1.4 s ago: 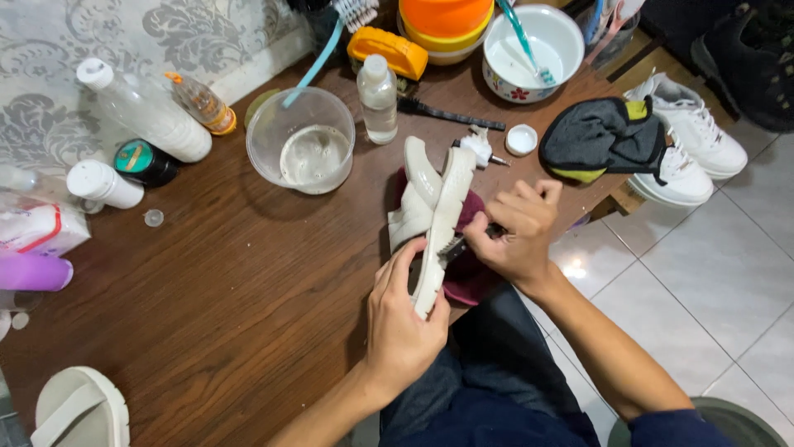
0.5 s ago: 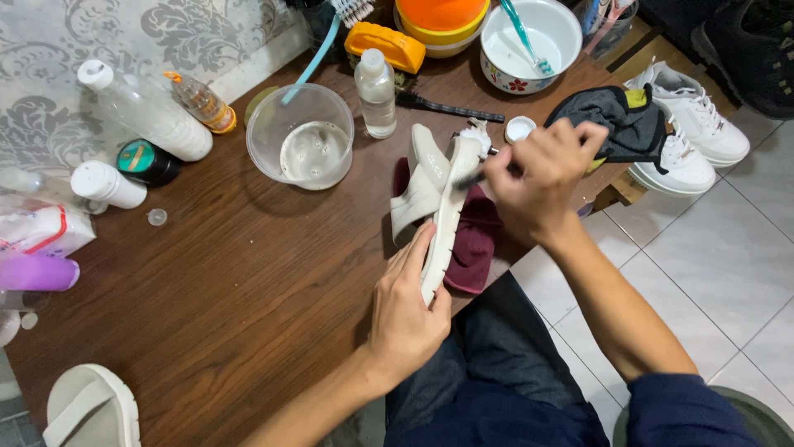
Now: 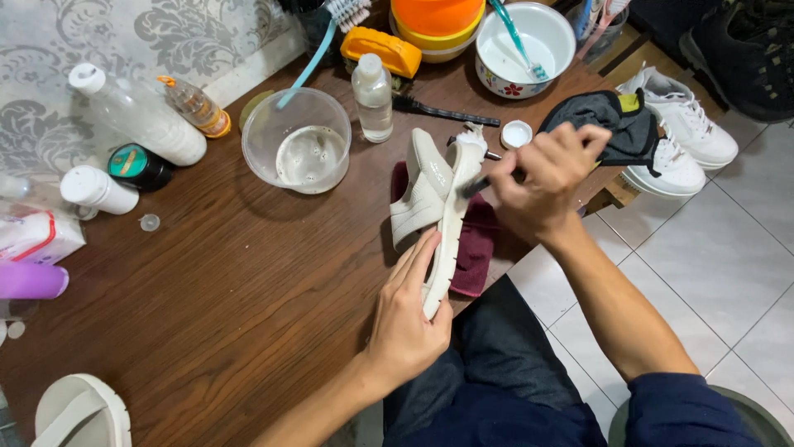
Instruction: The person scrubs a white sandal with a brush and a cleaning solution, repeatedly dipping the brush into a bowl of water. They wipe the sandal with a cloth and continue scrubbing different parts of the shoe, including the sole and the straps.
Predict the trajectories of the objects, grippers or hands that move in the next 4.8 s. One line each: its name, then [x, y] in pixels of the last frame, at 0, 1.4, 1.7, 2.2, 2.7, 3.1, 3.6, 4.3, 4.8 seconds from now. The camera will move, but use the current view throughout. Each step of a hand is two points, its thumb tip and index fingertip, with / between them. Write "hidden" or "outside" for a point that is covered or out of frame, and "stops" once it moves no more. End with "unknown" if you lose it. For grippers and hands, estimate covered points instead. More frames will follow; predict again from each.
small black scrubbing brush: [502, 175] [491, 208] [503, 200] [506, 203] [510, 189] [498, 202] [497, 204] [498, 183] [500, 187]
left hand: [438, 294]/[437, 232] [437, 305]/[441, 234] [436, 306]/[437, 233] [436, 304]/[438, 232] [437, 303]/[439, 230] [439, 304]/[438, 228] [447, 294]/[439, 224] [454, 294]/[438, 217] [448, 292]/[439, 219]
right hand: [516, 158]/[526, 181] [485, 186]/[488, 209] [507, 179]/[507, 200] [514, 181]/[510, 205] [521, 167]/[514, 189] [498, 183]/[505, 202] [499, 184]/[505, 207] [498, 158]/[511, 178] [489, 162]/[513, 180]

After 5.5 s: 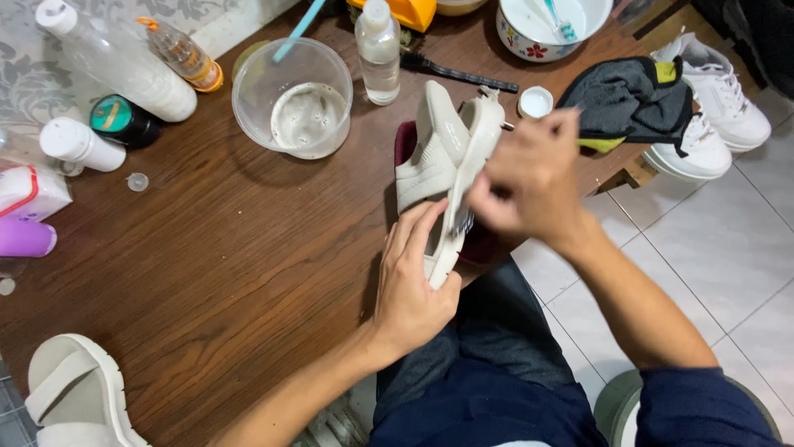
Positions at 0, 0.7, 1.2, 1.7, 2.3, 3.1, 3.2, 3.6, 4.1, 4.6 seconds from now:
small black scrubbing brush: [493, 195] [492, 212] [491, 236] [486, 234] [496, 202] [494, 187] [472, 244] [492, 204] [494, 212] [501, 193]
left hand: [445, 276]/[446, 200] [448, 286]/[453, 208] [449, 284]/[455, 210] [448, 283]/[453, 213] [443, 281]/[446, 210] [441, 268]/[441, 203] [443, 274]/[436, 205] stops
right hand: [486, 168]/[501, 190] [482, 189]/[502, 204] [480, 213]/[501, 228] [468, 214]/[490, 229] [487, 177]/[499, 195] [492, 164]/[508, 185] [461, 219]/[477, 240] [489, 176]/[500, 203] [488, 186]/[497, 215] [500, 169]/[504, 195]

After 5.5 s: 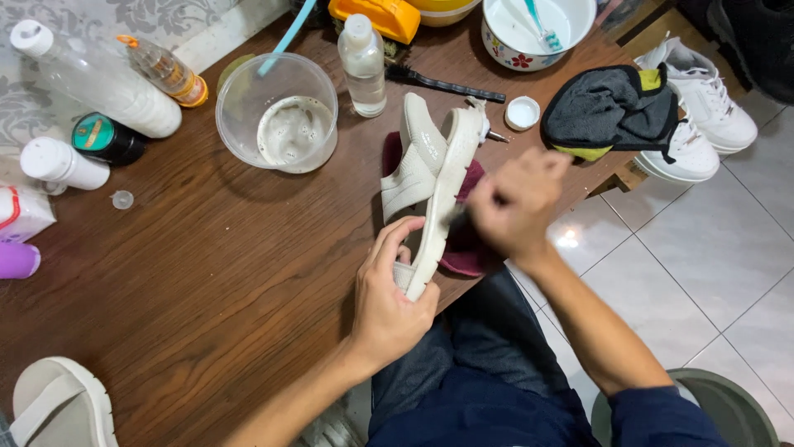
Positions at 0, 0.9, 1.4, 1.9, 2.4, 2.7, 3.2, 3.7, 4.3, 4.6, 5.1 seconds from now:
small black scrubbing brush: [491, 202] [511, 152] [508, 144] [509, 138] [507, 145] [486, 182] [480, 190] [487, 190] [492, 194] [479, 226] [478, 214]
right hand: [490, 175]/[494, 203] [522, 125]/[527, 153] [511, 119]/[521, 144] [516, 116]/[524, 141] [514, 123]/[518, 149] [486, 155]/[496, 179] [475, 164]/[488, 189] [485, 165]/[492, 186] [488, 176]/[493, 196] [468, 207]/[473, 229] [468, 193]/[473, 218]

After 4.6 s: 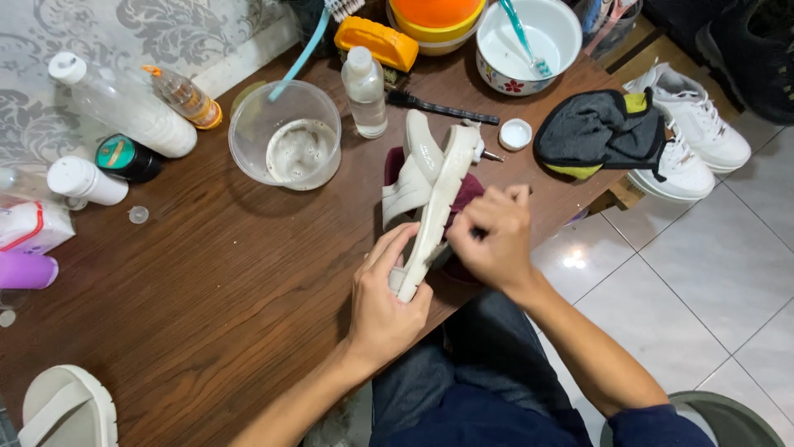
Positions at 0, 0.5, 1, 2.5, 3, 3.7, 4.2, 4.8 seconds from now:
white strapped sandal: [427, 205] [427, 202] [429, 201] [422, 203] [423, 200] [413, 203] [402, 220] [409, 219]
small black scrubbing brush: [473, 236] [470, 224] [474, 230] [482, 205] [482, 190] [499, 134] [519, 148] [471, 121]
maroon cloth: [458, 219] [458, 219] [458, 219] [458, 219] [458, 219] [458, 219] [483, 181] [464, 167]
left hand: [419, 285]/[418, 227] [423, 287]/[421, 226] [425, 288]/[424, 228] [418, 279]/[417, 225] [416, 279]/[415, 225] [411, 273]/[404, 224] [399, 289]/[398, 234] [403, 300]/[411, 239]
right hand: [462, 218]/[466, 239] [461, 204]/[466, 227] [467, 208]/[471, 228] [483, 185]/[484, 209] [482, 172]/[481, 190] [528, 127]/[527, 167] [488, 179]/[490, 169] [473, 149]/[470, 135]

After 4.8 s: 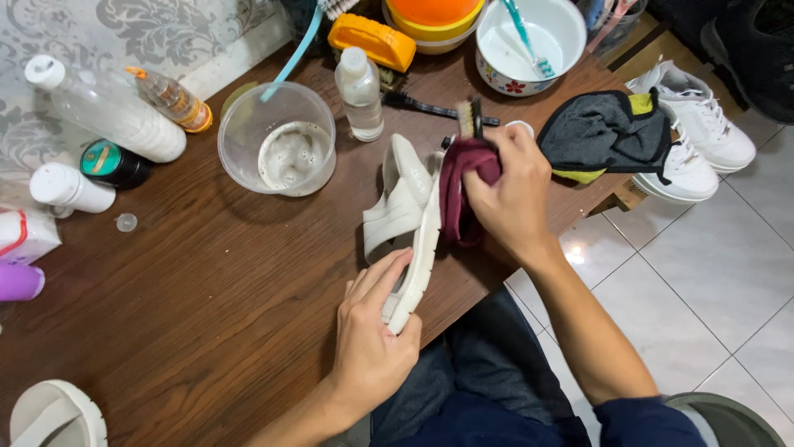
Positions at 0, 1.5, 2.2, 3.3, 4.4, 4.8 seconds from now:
white strapped sandal: [408, 231] [400, 224] [404, 222] [398, 220] [372, 242] [377, 236]
small black scrubbing brush: [473, 128] [439, 213] [446, 233] [441, 264] [463, 191] [501, 184]
maroon cloth: [464, 189] [441, 206] [435, 244] [431, 260] [417, 254] [417, 254]
left hand: [403, 315]/[410, 252] [400, 307]/[402, 244] [401, 301]/[402, 240] [403, 305]/[399, 237] [365, 312]/[353, 267] [373, 307]/[353, 275]
right hand: [474, 156]/[472, 142] [443, 228]/[444, 200] [443, 237]/[439, 227] [437, 273]/[412, 247] [442, 205]/[441, 199] [507, 217]/[498, 180]

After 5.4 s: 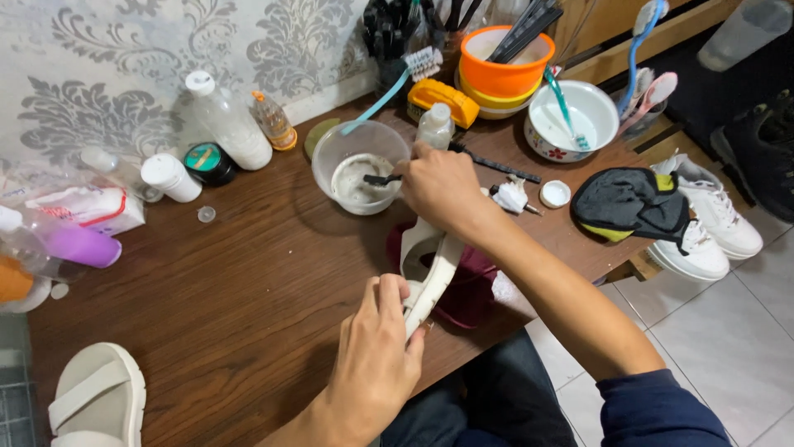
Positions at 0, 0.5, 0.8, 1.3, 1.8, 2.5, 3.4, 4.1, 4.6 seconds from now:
white strapped sandal: [429, 267] [439, 263] [446, 262] [472, 241] [482, 245] [486, 238] [493, 246] [485, 250] [483, 249]
small black scrubbing brush: [392, 179] [389, 187] [392, 166] [528, 250] [544, 252] [556, 240] [556, 296] [555, 285] [554, 277]
left hand: [421, 332]/[408, 299] [448, 293]/[426, 278] [458, 294]/[440, 277] [492, 288]/[480, 278] [503, 289]/[499, 279] [510, 279]/[509, 272] [530, 298]/[516, 285] [506, 308]/[504, 289] [503, 302]/[499, 280]
right hand: [404, 177]/[406, 178] [404, 179]/[402, 176] [410, 171]/[405, 156] [562, 228]/[544, 254] [539, 236]/[551, 250] [552, 217]/[569, 230] [553, 276]/[579, 281] [544, 276]/[562, 283] [542, 264]/[557, 280]

